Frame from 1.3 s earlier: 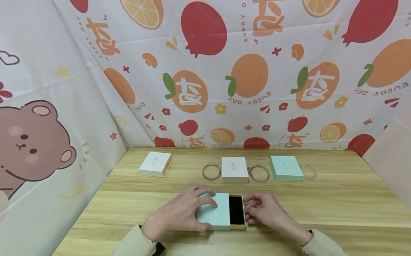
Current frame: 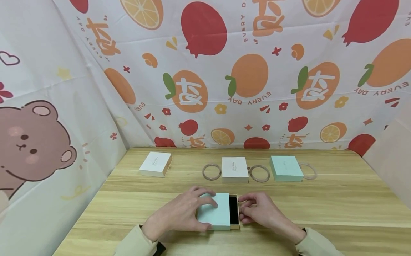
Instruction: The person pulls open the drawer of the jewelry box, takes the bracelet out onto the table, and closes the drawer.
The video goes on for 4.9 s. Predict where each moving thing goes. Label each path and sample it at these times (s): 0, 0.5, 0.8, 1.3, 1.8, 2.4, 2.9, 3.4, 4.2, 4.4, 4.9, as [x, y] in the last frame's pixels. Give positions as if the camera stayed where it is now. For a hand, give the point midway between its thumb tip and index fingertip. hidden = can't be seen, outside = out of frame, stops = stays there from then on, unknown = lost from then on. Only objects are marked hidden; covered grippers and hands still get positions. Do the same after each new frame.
mint green jewelry box: [217, 211] [216, 211] [216, 211] [215, 211] [214, 211] [214, 211] [211, 209] [190, 193] [186, 173] [187, 171] [187, 170]
left hand: [203, 218] [203, 218] [203, 218] [203, 218] [203, 218] [206, 220] [204, 217] [181, 201] [179, 180] [180, 177] [181, 175]
right hand: [229, 208] [226, 207] [225, 207] [221, 208] [218, 208] [220, 208] [226, 207] [228, 206] [230, 204] stops

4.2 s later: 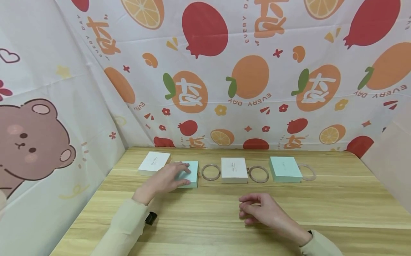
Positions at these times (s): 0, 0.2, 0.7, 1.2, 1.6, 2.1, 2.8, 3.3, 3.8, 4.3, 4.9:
white jewelry box: [154, 161] [154, 161] [154, 161] [155, 160] [155, 167] [158, 198] [178, 210] [197, 214] stops
left hand: [178, 180] [179, 177] [180, 175] [161, 163] [149, 175] [150, 207] [172, 216] [191, 218] stops
right hand: [229, 205] [229, 205] [229, 205] [230, 205] [230, 205] [230, 205] [228, 208] [209, 214] [201, 212] stops

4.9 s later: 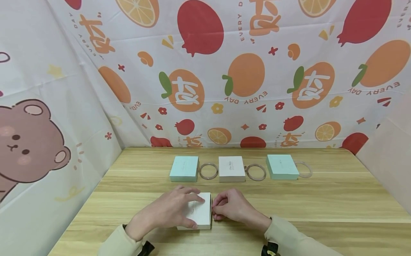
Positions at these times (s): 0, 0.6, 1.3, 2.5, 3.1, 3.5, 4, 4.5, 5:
white jewelry box: [196, 210] [196, 211] [197, 210] [199, 211] [200, 210] [201, 210] stops
right hand: [201, 212] [204, 212] [206, 212] [210, 212] [213, 212] [214, 212] [218, 211] [221, 212] [224, 212]

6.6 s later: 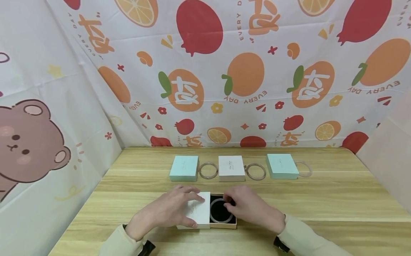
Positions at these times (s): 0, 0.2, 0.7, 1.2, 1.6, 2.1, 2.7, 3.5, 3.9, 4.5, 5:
gray bangle bracelet: [222, 210] [222, 210] [222, 211] [232, 203] [253, 199] [263, 200] [263, 202] hidden hidden hidden [265, 201]
right hand: [215, 206] [214, 206] [214, 203] [230, 197] [249, 195] [259, 197] [260, 197] [226, 208] stops

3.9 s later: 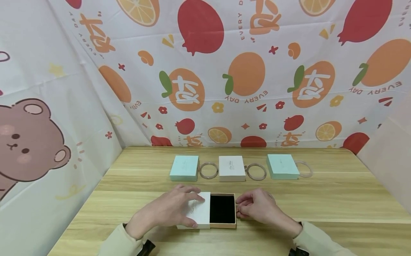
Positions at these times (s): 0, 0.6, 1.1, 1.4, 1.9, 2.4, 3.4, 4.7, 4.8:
right hand: [227, 209] [226, 207] [225, 206] [225, 206] [224, 206] [222, 206] [218, 207] [212, 206] [211, 206]

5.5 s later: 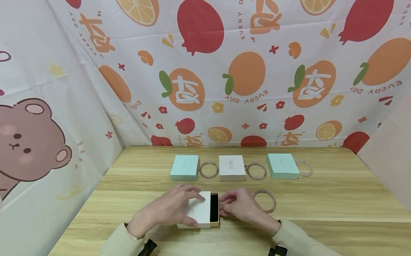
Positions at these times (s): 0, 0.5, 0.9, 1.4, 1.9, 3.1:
white jewelry box: [198, 209] [198, 209] [197, 209] [196, 210] [195, 210] [212, 205]
left hand: [190, 214] [190, 215] [190, 214] [190, 215] [190, 215] [207, 210]
right hand: [209, 206] [208, 206] [206, 206] [203, 207] [199, 207] [215, 201]

